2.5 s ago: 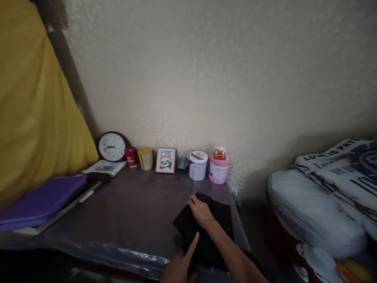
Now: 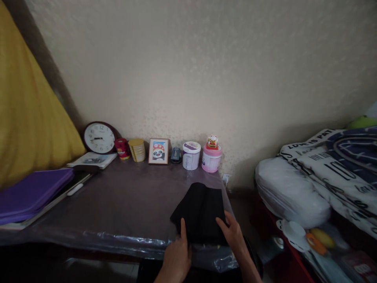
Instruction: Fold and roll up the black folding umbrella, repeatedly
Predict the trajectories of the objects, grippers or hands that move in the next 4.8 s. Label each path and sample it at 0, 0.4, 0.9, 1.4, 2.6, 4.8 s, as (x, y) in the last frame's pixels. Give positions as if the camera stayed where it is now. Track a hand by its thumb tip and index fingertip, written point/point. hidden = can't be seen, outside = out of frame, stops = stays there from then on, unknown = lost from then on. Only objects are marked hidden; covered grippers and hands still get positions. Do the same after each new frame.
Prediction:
left hand: (187, 246)/(181, 220) (185, 246)/(182, 220) (186, 247)/(183, 223) (187, 246)/(190, 221) (187, 244)/(181, 219) (188, 240)/(181, 222)
right hand: (217, 217)/(218, 212) (194, 200)/(196, 190) (183, 203)/(186, 192) (180, 206)/(182, 195) (190, 191)/(187, 191) (186, 203)/(189, 193)

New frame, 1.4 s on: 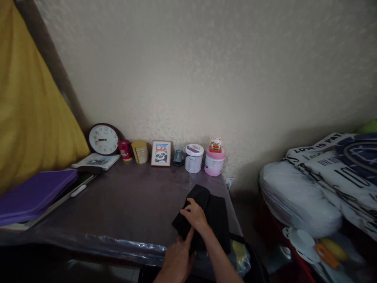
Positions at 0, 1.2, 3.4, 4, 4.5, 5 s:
left hand: (190, 253)/(193, 227) (190, 251)/(183, 224) (190, 246)/(184, 227) (199, 245)/(204, 230) (196, 244)/(200, 224) (191, 250)/(197, 222)
right hand: (183, 211)/(185, 199) (193, 195)/(189, 195) (189, 208)/(192, 197) (185, 213)/(181, 209) (194, 217)/(187, 217) (197, 194)/(192, 192)

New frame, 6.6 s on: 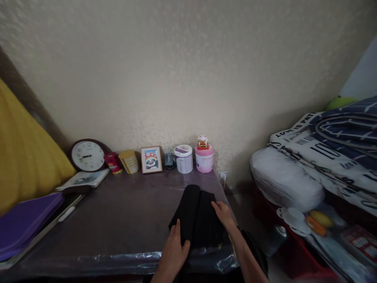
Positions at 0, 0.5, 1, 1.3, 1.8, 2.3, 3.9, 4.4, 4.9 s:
left hand: (184, 240)/(178, 219) (184, 240)/(177, 222) (184, 244)/(179, 221) (184, 243)/(181, 226) (185, 244)/(187, 219) (187, 245)/(183, 219) unknown
right hand: (213, 202)/(214, 208) (214, 199)/(212, 202) (190, 191)/(191, 187) (187, 194)/(190, 189) (185, 196)/(186, 191) (188, 214)/(182, 213) unknown

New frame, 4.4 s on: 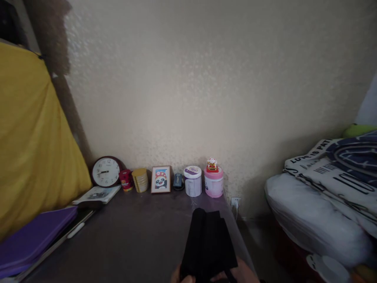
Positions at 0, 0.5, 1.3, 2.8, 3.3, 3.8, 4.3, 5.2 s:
black folding umbrella: (207, 246) (211, 253) (206, 251) (205, 249) (205, 253) (206, 254) (206, 251) (205, 250)
right hand: (215, 261)/(215, 262) (230, 243)/(225, 242) (209, 234)/(209, 223) (190, 250)/(184, 251) (194, 235)/(189, 233) (197, 215)/(194, 211) (228, 228)/(226, 226) (223, 242)/(223, 243)

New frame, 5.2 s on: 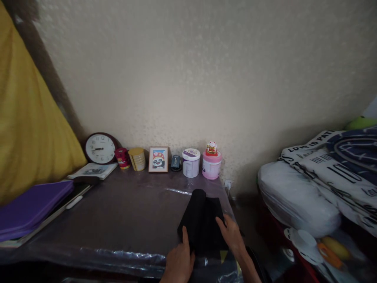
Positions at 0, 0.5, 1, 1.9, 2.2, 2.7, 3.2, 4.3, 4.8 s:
right hand: (218, 217)/(217, 217) (195, 207)/(195, 199) (188, 210)/(190, 203) (195, 222)/(189, 219) (196, 200)/(191, 195) (186, 214)/(182, 213) (218, 213)/(217, 208) (201, 210)/(200, 203) (186, 212)/(189, 201)

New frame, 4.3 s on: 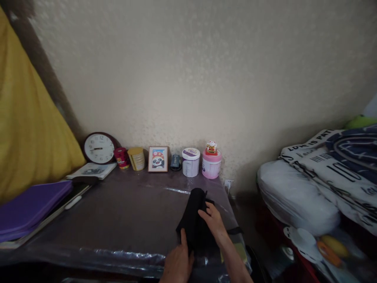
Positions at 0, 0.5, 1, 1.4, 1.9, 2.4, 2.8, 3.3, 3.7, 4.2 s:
left hand: (188, 251)/(182, 229) (188, 251)/(181, 230) (189, 254)/(185, 232) (187, 255)/(191, 238) (187, 254)/(184, 225) (187, 255)/(181, 225) stops
right hand: (201, 210)/(200, 202) (186, 212)/(189, 200) (185, 213)/(187, 203) (177, 221)/(177, 211) (192, 222)/(185, 219) (194, 190)/(191, 187) (201, 196)/(198, 190) (219, 212)/(217, 207) (207, 214)/(202, 210) (206, 228)/(201, 221)

